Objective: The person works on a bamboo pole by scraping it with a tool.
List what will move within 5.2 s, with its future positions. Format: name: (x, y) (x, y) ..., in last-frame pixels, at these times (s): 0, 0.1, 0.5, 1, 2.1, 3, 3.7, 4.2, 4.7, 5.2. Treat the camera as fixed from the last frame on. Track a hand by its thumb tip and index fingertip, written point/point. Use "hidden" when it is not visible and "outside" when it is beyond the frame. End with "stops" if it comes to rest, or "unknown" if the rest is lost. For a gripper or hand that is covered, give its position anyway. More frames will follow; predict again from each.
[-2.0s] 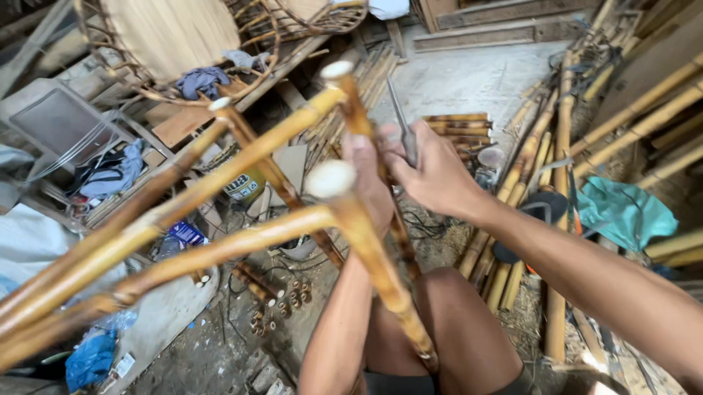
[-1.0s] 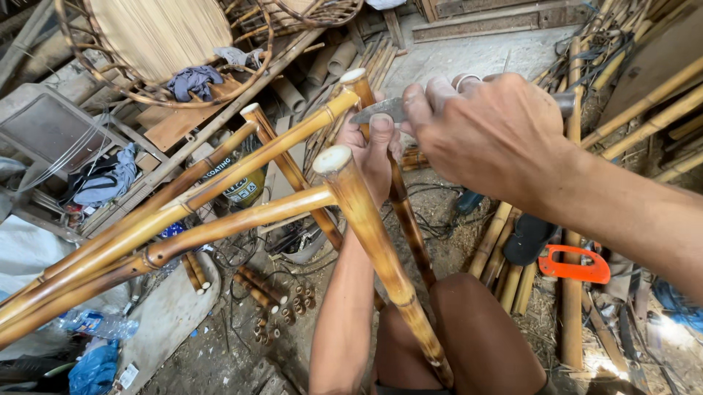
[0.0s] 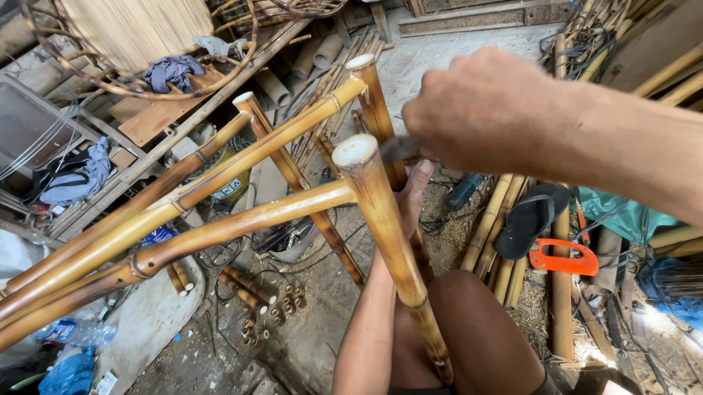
metal carving knife: (406, 146) (398, 96) (410, 77) (422, 79) (403, 84) (402, 96) (410, 76) (415, 66) (437, 31) (413, 103)
left hand: (425, 160)/(412, 139) (428, 163)/(410, 182) (425, 162)/(405, 186) (425, 157)/(375, 124) (381, 100)/(384, 134) (386, 110)/(394, 132) (388, 95)/(382, 123) (395, 86)/(387, 70) (382, 83)/(391, 111) (391, 129)/(391, 99)
right hand: (419, 151)/(462, 141) (439, 89)/(474, 96) (425, 79)/(489, 74) (448, 77)/(486, 85) (464, 85)/(483, 99) (428, 101)/(477, 116) (489, 72)/(511, 89) (485, 82)/(486, 79) (467, 54)/(483, 38) (427, 129)/(443, 83)

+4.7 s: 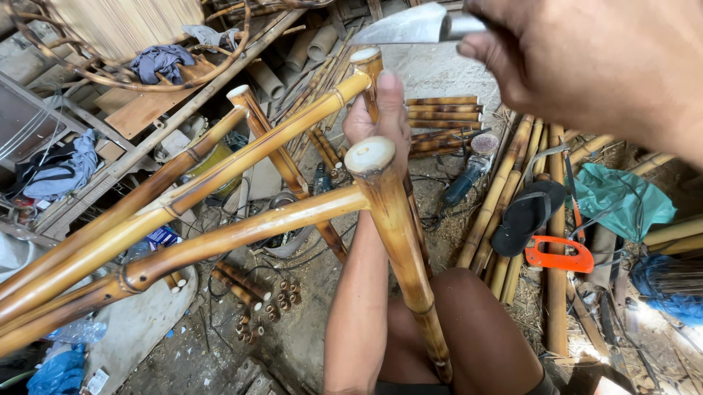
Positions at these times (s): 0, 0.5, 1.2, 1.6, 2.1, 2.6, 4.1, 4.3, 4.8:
metal carving knife: (445, 25) (418, 103) (406, 100) (399, 109) (402, 103) (446, 79) (402, 76) (408, 68) (368, 53)
left hand: (385, 80)/(394, 110) (393, 129)/(393, 97) (396, 129)/(393, 98) (390, 125)/(388, 105) (389, 126)/(385, 110) (382, 96)/(390, 89) (353, 54)/(391, 93) (325, 77)/(400, 113) (319, 86)/(385, 94)
right hand: (477, 51)/(493, 34) (433, 131)/(450, 82) (421, 117)/(460, 115) (419, 141)/(425, 103) (442, 123)/(438, 119) (452, 94)/(454, 115) (408, 87)/(430, 118) (406, 83)/(427, 98) (391, 84)/(409, 80)

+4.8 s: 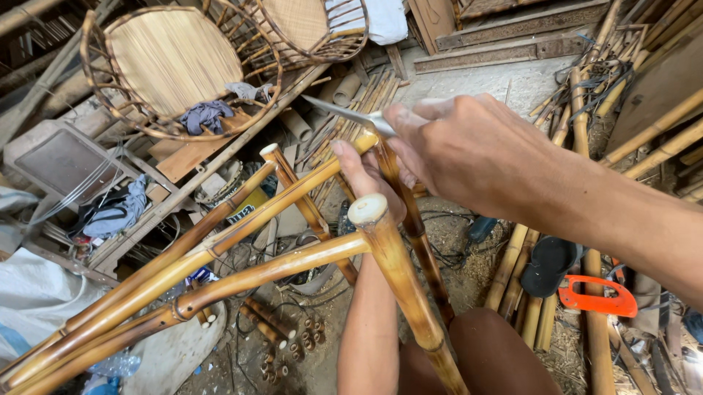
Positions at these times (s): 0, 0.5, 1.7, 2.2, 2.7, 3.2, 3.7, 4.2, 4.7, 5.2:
metal carving knife: (376, 122) (382, 136) (391, 132) (380, 121) (398, 136) (393, 137) (402, 144) (414, 143) (397, 136) (397, 141)
left hand: (337, 146)/(395, 150) (341, 139)/(397, 155) (342, 136)/(403, 131) (340, 143)/(395, 162) (341, 124)/(395, 147) (346, 119)/(389, 156) (372, 118)/(393, 134) (336, 146)/(395, 164) (340, 135)/(396, 177) (336, 139)/(392, 177)
right hand: (395, 146)/(411, 141) (392, 146)/(411, 138) (402, 140)/(408, 114) (404, 142)/(412, 121) (412, 154)/(416, 126) (407, 163)/(411, 128) (409, 175)/(417, 139) (431, 156)/(423, 142) (409, 161)/(411, 126) (406, 165)/(407, 124)

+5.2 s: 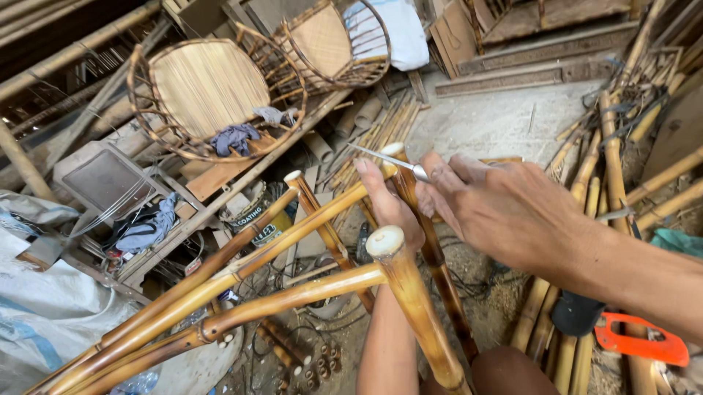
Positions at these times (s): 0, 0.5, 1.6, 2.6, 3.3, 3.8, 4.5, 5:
metal carving knife: (417, 171) (414, 171) (434, 179) (415, 222) (410, 220) (408, 223) (393, 242) (395, 231)
left hand: (358, 167)/(413, 205) (360, 159)/(406, 178) (362, 165)/(418, 180) (384, 178)/(416, 164) (390, 179)/(413, 163) (392, 182)/(413, 161) (389, 192)/(413, 167) (397, 206)/(379, 210)
right hand: (427, 195)/(428, 154) (424, 196)/(428, 158) (444, 207)/(441, 169) (422, 225)/(407, 239) (412, 226)/(403, 227) (408, 224)/(400, 229) (395, 235)/(378, 224) (395, 234)/(380, 227)

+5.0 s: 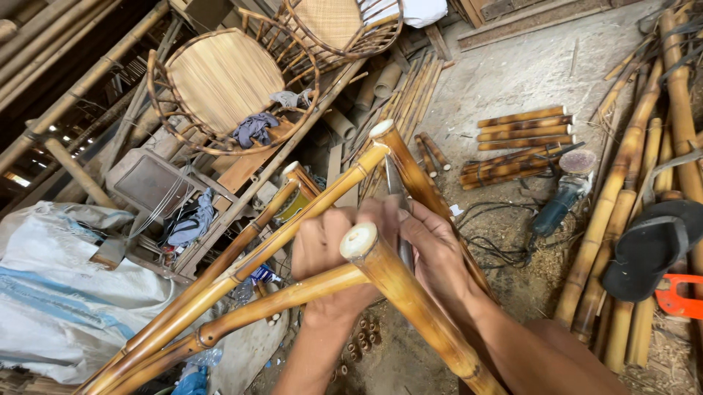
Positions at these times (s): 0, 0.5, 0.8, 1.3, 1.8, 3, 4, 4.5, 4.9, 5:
bamboo furniture frame: (305, 215) (287, 232) (291, 228) (292, 227) (290, 228) (294, 225) (308, 213) (306, 213) stops
metal carving knife: (400, 214) (396, 212) (394, 200) (393, 201) (391, 195) (396, 214) (441, 190) (436, 192) (424, 175) (421, 172)
left hand: (390, 191)/(371, 197) (391, 169)/(353, 186) (392, 164)/(360, 172) (393, 163)/(357, 173) (395, 164)/(354, 176) (398, 162)/(359, 172) (425, 159)/(418, 143) (424, 149)/(425, 148) (414, 143)/(422, 159) (417, 143)/(427, 161)
right hand: (400, 217)/(384, 210) (393, 209)/(388, 217) (388, 205)/(377, 216) (387, 204)/(379, 216) (384, 200)/(370, 194) (393, 200)/(385, 223) (437, 194)/(436, 196) (428, 187)/(436, 206) (429, 191)/(448, 229) (426, 189)/(445, 224)

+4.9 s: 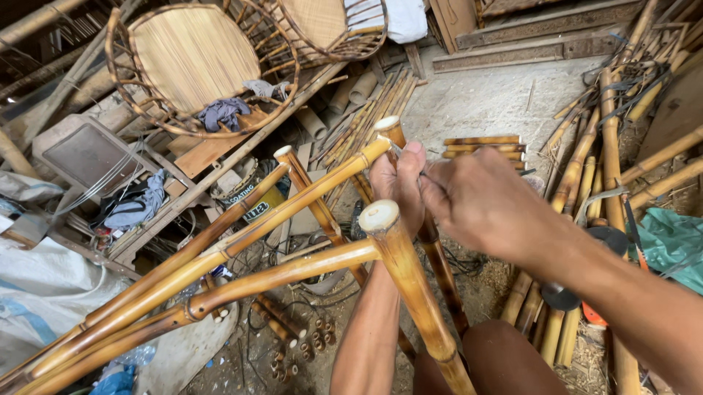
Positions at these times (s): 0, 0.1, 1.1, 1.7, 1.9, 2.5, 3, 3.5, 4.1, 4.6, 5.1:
bamboo furniture frame: (297, 201) (297, 201) (305, 202) (300, 205) (304, 204) (306, 203) (306, 204) (305, 207) (310, 203) (305, 227) (307, 238)
metal carving knife: (427, 178) (426, 174) (432, 174) (434, 170) (442, 186) (441, 181) (439, 182) (439, 167) (427, 153) (437, 136) (443, 140)
left hand: (416, 148)/(422, 164) (420, 147)/(426, 166) (428, 151)/(432, 168) (412, 147)/(423, 165) (425, 149)/(424, 170) (423, 148)/(421, 175) (422, 148)/(419, 178) (420, 148)/(423, 176) (416, 161)/(423, 161) (405, 167)/(412, 169) (358, 168)/(392, 163)
right hand: (431, 193)/(443, 231) (430, 190)/(441, 226) (431, 189)/(424, 184) (430, 177)/(453, 212) (433, 190)/(470, 226) (429, 184)/(451, 204) (427, 180)/(451, 206) (429, 181)/(462, 203) (434, 164)/(466, 186) (449, 155)/(457, 147) (465, 165)/(488, 152)

